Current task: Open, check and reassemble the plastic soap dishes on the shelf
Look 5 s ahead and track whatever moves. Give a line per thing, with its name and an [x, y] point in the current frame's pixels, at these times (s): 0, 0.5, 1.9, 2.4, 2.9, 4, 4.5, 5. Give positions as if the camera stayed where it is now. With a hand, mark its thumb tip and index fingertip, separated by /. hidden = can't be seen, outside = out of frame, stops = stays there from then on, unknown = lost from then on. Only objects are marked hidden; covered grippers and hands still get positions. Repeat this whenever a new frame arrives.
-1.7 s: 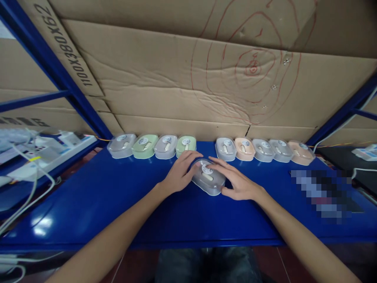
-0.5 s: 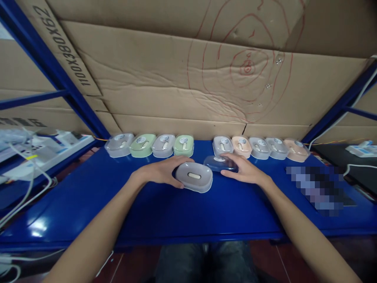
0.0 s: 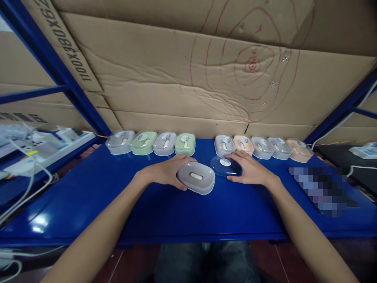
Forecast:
gray slotted soap dish body: [196, 178] [203, 172] [210, 164] [224, 158] [201, 184] stops
cream drip tray: [196, 176] [203, 172] [210, 164] [185, 142] [187, 141] [200, 154] [189, 147] [188, 148]
left hand: [187, 192]/[199, 164] [197, 188]/[204, 160] [206, 176]/[205, 154] [184, 147]/[179, 134] [188, 148]/[179, 133] [195, 160]/[196, 141] [183, 147]/[182, 135] [177, 136]/[183, 135]
right hand: [227, 178]/[223, 158] [212, 187]/[211, 154] [212, 174]/[212, 153] [229, 173]/[226, 147] [206, 200]/[201, 171] [220, 167]/[213, 159] [208, 189]/[205, 164] [205, 200]/[197, 174]

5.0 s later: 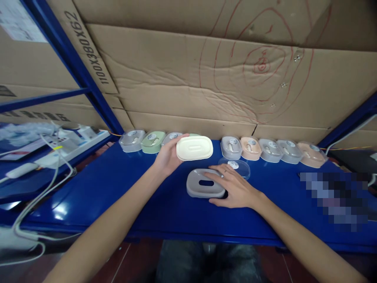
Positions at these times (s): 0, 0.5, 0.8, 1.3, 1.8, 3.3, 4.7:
gray slotted soap dish body: [206, 184] [214, 169] [217, 160] [211, 167] [210, 168] [210, 169] [200, 153]
cream drip tray: [194, 148] [195, 149] [195, 161] [209, 166] [210, 168] [210, 168] [200, 152]
left hand: [184, 136]/[190, 136] [182, 135]/[192, 138] [191, 142]/[203, 147] [202, 152]/[209, 152] [206, 164]/[209, 153] [208, 162]/[209, 155] [188, 140]/[196, 142]
right hand: [210, 200]/[203, 174] [217, 186]/[215, 161] [218, 178]/[217, 156] [214, 184]/[209, 163] [212, 185]/[210, 161] [210, 186]/[218, 151] [226, 174]/[225, 156]

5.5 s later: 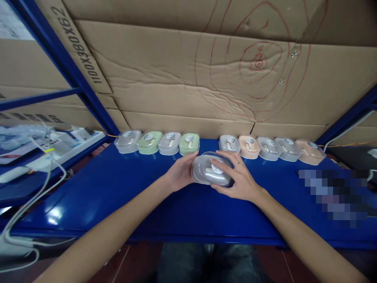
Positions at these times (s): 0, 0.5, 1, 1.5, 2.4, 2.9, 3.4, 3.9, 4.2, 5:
gray slotted soap dish body: [211, 171] [210, 173] [210, 165] [211, 162] [211, 159] [213, 163] [204, 161] [206, 162] [208, 156] [211, 147]
clear soap dish lid with sticker: [213, 170] [211, 172] [210, 164] [210, 163] [210, 164] [212, 164] [204, 159] [205, 159] [208, 153] [211, 143]
cream drip tray: [211, 171] [210, 174] hidden hidden [210, 147] [208, 152] [206, 157] [205, 161] [208, 155] [211, 145]
left hand: [200, 151]/[211, 159] [205, 158]/[211, 160] [201, 159]/[205, 154] [204, 163]/[205, 150] [203, 172]/[204, 151] [207, 174]/[207, 157] [203, 160]/[191, 166] [202, 168]/[196, 165] [208, 170]/[209, 158] [209, 155]/[208, 141]
right hand: [213, 185]/[209, 160] [211, 188]/[206, 163] [220, 166]/[224, 146] [221, 164]/[220, 157] [222, 173]/[222, 154] [222, 161]/[224, 150] [225, 158]/[223, 155] [229, 155]/[226, 156] [230, 154]/[227, 155] [227, 158]/[225, 158]

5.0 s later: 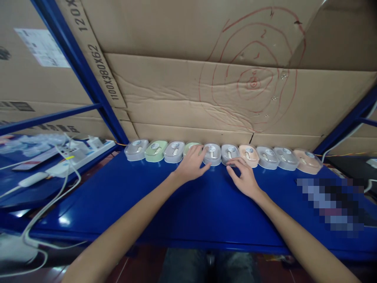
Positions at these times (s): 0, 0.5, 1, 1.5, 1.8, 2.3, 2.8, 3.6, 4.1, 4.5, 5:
green slotted soap dish body: [190, 149] [192, 177] [207, 192] [209, 184] [211, 182] [216, 176] [215, 177] [194, 159] [205, 169] [218, 174] [221, 175]
clear soap dish lid with sticker: [191, 146] [193, 172] [207, 188] [209, 180] [211, 179] [216, 171] [218, 170] [226, 175] [229, 174] [227, 174] [224, 173]
cream drip tray: hidden hidden [206, 191] [208, 183] [210, 182] [215, 175] [214, 175] [195, 157] [205, 167] [218, 175] [219, 175]
left hand: [210, 164]/[209, 150] [204, 165]/[200, 157] [201, 170]/[202, 176] [201, 164]/[196, 174] [208, 170]/[209, 166] [209, 186]/[215, 159] [211, 185]/[213, 159] [190, 163]/[194, 148] [202, 176]/[204, 155] [214, 192]/[216, 160] [215, 193]/[217, 161]
right hand: [227, 166]/[225, 166] [224, 170]/[222, 169] [210, 203]/[207, 173] [215, 196]/[212, 166] [214, 197]/[210, 168] [219, 184]/[217, 164] [220, 180]/[218, 163] [229, 187]/[225, 166] [227, 180]/[224, 164] [218, 191]/[218, 163] [221, 183]/[220, 166]

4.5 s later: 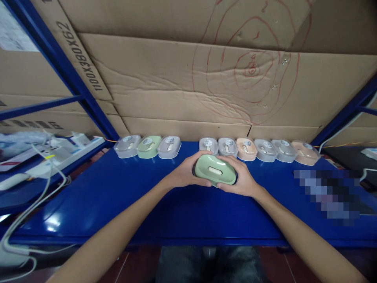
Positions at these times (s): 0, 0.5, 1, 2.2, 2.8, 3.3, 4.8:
green slotted soap dish body: [215, 171] [217, 172] [228, 156] [205, 194] [205, 194] [216, 166] [211, 170]
cream drip tray: [215, 171] [216, 170] [198, 165] [187, 169] [187, 169] [188, 158] [211, 169]
left hand: [212, 188]/[214, 155] [212, 189]/[214, 155] [195, 175]/[199, 151] [179, 184]/[184, 158] [179, 185]/[184, 165] [187, 174]/[193, 151] [205, 170]/[209, 160]
right hand: [216, 186]/[216, 158] [219, 178]/[217, 161] [236, 158]/[230, 151] [211, 208]/[205, 177] [208, 218]/[199, 182] [214, 186]/[219, 156] [212, 186]/[207, 166]

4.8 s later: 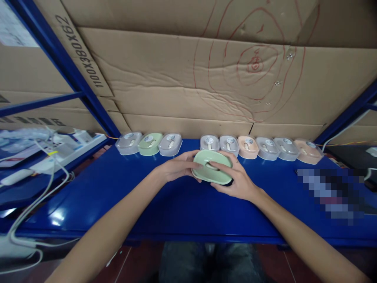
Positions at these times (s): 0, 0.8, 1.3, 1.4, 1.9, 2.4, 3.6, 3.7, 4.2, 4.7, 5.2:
green slotted soap dish body: [212, 167] [211, 168] [211, 166] [211, 166] [210, 165] [206, 161] [202, 156] [202, 155] [213, 169] [213, 169] [213, 163]
clear soap dish lid with sticker: [220, 164] [220, 164] [220, 164] [220, 164] [220, 164] [220, 164] [232, 155] [231, 156] [214, 170] [214, 168] [212, 162]
cream drip tray: [212, 167] [211, 167] [211, 165] [211, 165] [210, 165] [206, 160] [202, 156] [202, 155] [213, 170] [212, 168] [211, 161]
left hand: [206, 168]/[210, 157] [205, 166]/[208, 157] [207, 162]/[208, 155] [208, 162]/[208, 155] [208, 162]/[208, 155] [205, 161]/[203, 151] unknown
right hand: [213, 184]/[208, 163] [211, 186]/[209, 161] [220, 163]/[220, 156] [220, 164]/[220, 159] [220, 165]/[221, 158] [225, 161]/[222, 155] [227, 164]/[232, 146] [226, 166]/[232, 144] [212, 184]/[212, 157] [215, 178]/[218, 150] [222, 164]/[216, 158]

